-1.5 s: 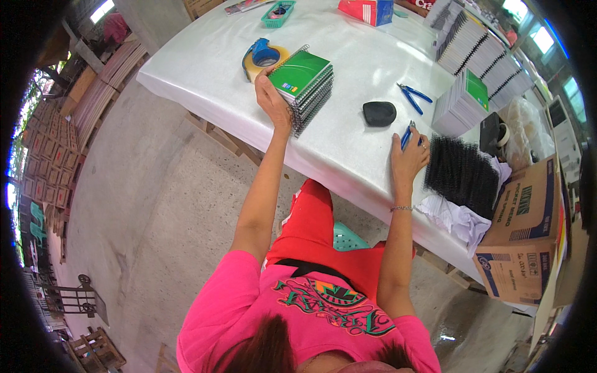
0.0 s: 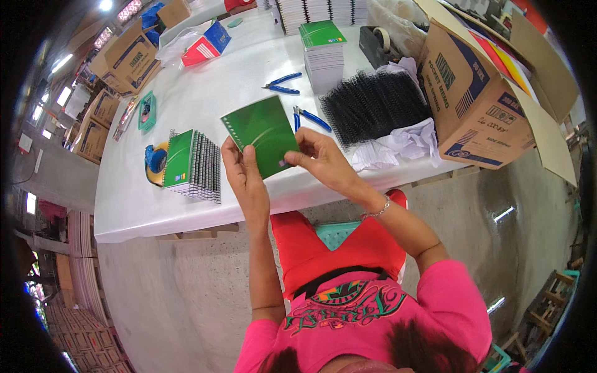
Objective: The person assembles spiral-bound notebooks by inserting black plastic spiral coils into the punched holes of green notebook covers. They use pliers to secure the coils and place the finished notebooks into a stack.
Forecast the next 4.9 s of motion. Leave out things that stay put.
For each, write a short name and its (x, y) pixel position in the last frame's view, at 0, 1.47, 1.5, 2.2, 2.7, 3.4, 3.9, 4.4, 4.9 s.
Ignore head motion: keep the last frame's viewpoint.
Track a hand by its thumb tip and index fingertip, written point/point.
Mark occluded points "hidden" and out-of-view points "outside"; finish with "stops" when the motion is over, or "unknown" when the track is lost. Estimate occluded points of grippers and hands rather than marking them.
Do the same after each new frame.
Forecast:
green-covered notebook: (262, 136) (278, 169) (278, 169) (278, 167) (278, 167) (278, 166) (279, 167) (279, 162) (280, 158)
black spiral coil: hidden hidden hidden hidden hidden hidden (423, 80) (366, 104) (332, 143)
left hand: (251, 145)/(239, 130) (305, 164)/(281, 162) (304, 164)/(281, 162) (303, 160)/(282, 159) (303, 161)/(282, 159) (308, 161)/(282, 159) (306, 161)/(282, 158) (307, 156)/(282, 155) (307, 155)/(282, 152)
right hand: (287, 154)/(290, 153) (414, 116)/(416, 99) (414, 116)/(416, 100) (412, 115)/(416, 100) (413, 115)/(417, 99) (425, 99)/(425, 89) (430, 84)/(434, 74) (365, 95)/(356, 88) (306, 151)/(308, 143)

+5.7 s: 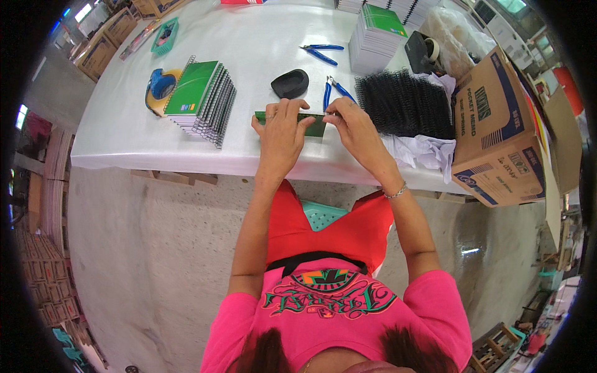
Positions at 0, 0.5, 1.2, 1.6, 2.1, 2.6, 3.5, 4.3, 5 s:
green-covered notebook: (295, 124) (297, 127) (288, 129) (290, 128) (294, 128) (300, 136) (298, 122) stops
black spiral coil: (359, 122) (352, 131) (342, 144) (332, 145) (329, 139) (322, 143) (304, 111) (303, 106) (302, 112)
blue-handled pliers: (335, 90) (335, 90) (335, 90) (335, 90) (335, 90) (335, 90) (335, 90) (349, 106) (293, 147)
black curved rubber pad: (290, 84) (290, 84) (326, 119) (326, 116) (327, 113) (314, 127) (294, 89) stops
left hand: (315, 121)/(304, 109) (302, 125)/(278, 110) (304, 137)/(270, 106) (304, 140)/(273, 101) (309, 146)/(266, 90) (313, 150)/(279, 95) (297, 121)/(267, 100) (278, 124)/(271, 121) (277, 131)/(274, 123)
right hand: (328, 116)/(332, 112) (315, 95)/(315, 91) (342, 129)/(343, 128) (335, 133)/(342, 126) (326, 126)/(337, 114) (330, 131)/(333, 130) (304, 85)/(314, 68) (345, 101)/(342, 77) (295, 161)/(294, 129)

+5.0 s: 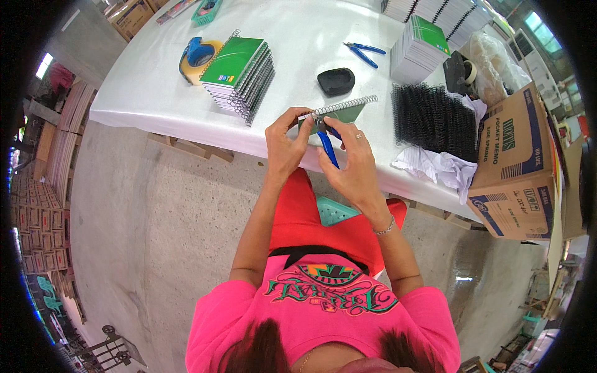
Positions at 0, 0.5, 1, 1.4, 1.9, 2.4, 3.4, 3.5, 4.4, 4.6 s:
green-covered notebook: (337, 115) (335, 115) (334, 114) (333, 114) (330, 110) (229, 37) (240, 65) (240, 65) (237, 59) (237, 59)
black spiral coil: (339, 106) (338, 106) (337, 104) (336, 103) (332, 100) (238, 8) (254, 65) (254, 65) (221, 54) (221, 54)
blue-handled pliers: (326, 138) (317, 143) (316, 145) (317, 147) (327, 152) (360, 107) stops
left hand: (310, 119)/(309, 111) (305, 123)/(308, 111) (304, 123)/(308, 112) (304, 125)/(308, 112) (305, 122)/(305, 112) (190, 29)/(196, 21) (266, 38)/(277, 46) (266, 38)/(277, 46) (338, 111)/(346, 104) (343, 142)/(351, 135)
right hand: (324, 152)/(329, 121) (322, 157)/(321, 126) (319, 158)/(321, 126) (320, 158)/(319, 129) (328, 140)/(316, 136) (357, 106)/(371, 91) (410, 144)/(410, 133) (413, 143)/(412, 133) (435, 77)/(440, 74) (443, 43)/(444, 51)

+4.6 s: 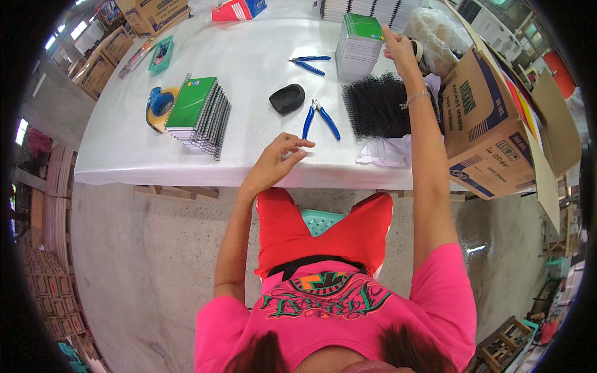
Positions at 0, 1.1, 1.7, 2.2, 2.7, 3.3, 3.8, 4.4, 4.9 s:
green-covered notebook: (364, 27) (270, 144) (270, 146) (272, 143) (272, 144) (273, 142) (270, 145) stops
black spiral coil: hidden hidden (403, 107) (336, 132) (330, 137) (332, 141) (330, 140) (328, 142) (324, 150)
left hand: (304, 154)/(311, 145) (263, 147)/(269, 134) (302, 146)/(274, 134) (299, 143)/(277, 133) (297, 143)/(276, 133) (299, 142)/(276, 133) (287, 140)/(274, 132) (274, 146)/(251, 134) (276, 149)/(252, 134)
right hand: (379, 30)/(383, 38) (391, 112)/(401, 108) (403, 103)/(403, 98) (316, 135)/(320, 128) (306, 137)/(307, 127) (306, 138)/(305, 132) (297, 135)/(303, 132) (307, 128)/(304, 119) (286, 107)/(289, 95)

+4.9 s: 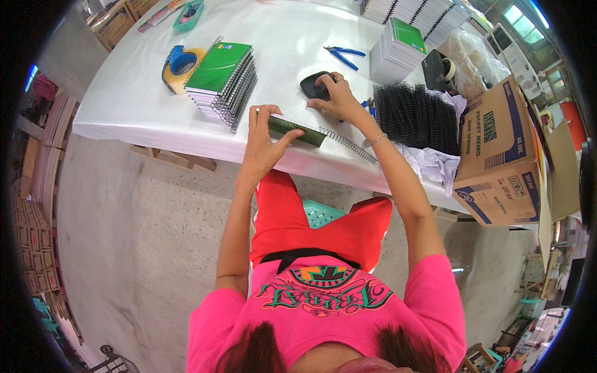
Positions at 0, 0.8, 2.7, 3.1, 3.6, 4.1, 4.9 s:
green-covered notebook: (296, 131) (307, 138) (316, 140) (314, 137) (289, 114) (309, 116) (312, 117)
black spiral coil: (348, 145) (341, 160) (327, 144) (324, 138) (286, 105) (317, 105) (317, 105)
blue-handled pliers: (368, 106) (368, 106) (368, 106) (368, 106) (365, 114) (362, 114) (380, 124)
black curved rubber pad: (317, 86) (352, 142) (338, 113) (324, 113) (312, 95) stops
left hand: (300, 133)/(278, 113) (315, 144)/(294, 115) (324, 150)/(304, 98) (324, 147)/(304, 101) (272, 120)/(262, 110) (291, 115)/(289, 111) (294, 115)/(288, 112)
right hand: (314, 93)/(319, 81) (356, 163)/(353, 148) (331, 131)/(339, 121) (324, 129)/(328, 121) (329, 138)/(344, 123) (336, 140)/(354, 123) (408, 154)/(386, 158)

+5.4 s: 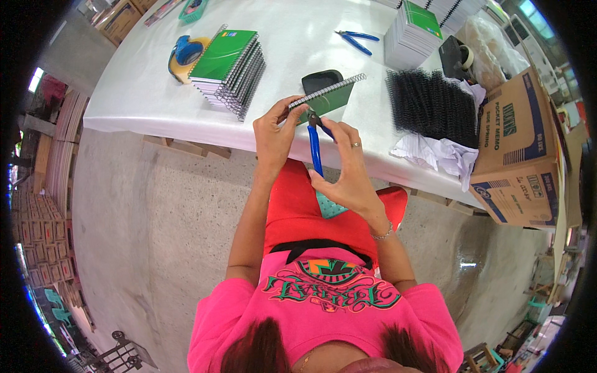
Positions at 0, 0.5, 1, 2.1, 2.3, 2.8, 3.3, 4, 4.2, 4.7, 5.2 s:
green-covered notebook: (325, 102) (322, 100) (309, 96) (218, 55) (220, 60) stops
black spiral coil: (326, 90) (325, 89) (313, 79) (208, 46) (211, 43) hidden hidden hidden hidden hidden hidden
blue-handled pliers: (317, 136) (306, 139) (338, 131) (371, 102) (371, 101) (367, 102) (368, 102) (368, 100) (368, 100) (368, 100) (370, 105)
left hand: (302, 107)/(300, 97) (296, 112)/(299, 96) (289, 104)/(286, 87) (195, 62)/(191, 64) (205, 51)/(180, 51) (263, 46)/(234, 27) (261, 54)/(232, 28) (253, 57)/(234, 30) (258, 56)/(236, 27) (257, 55)/(256, 47) (276, 47)/(273, 34)
right hand: (316, 172)/(326, 121) (314, 168)/(315, 124) (339, 155)/(342, 115) (354, 121)/(367, 101) (354, 122)/(366, 101) (351, 120)/(361, 102) (350, 120)/(359, 102) (350, 120)/(359, 102) (350, 120)/(358, 102) (350, 121)/(358, 103) (426, 47)/(440, 42)

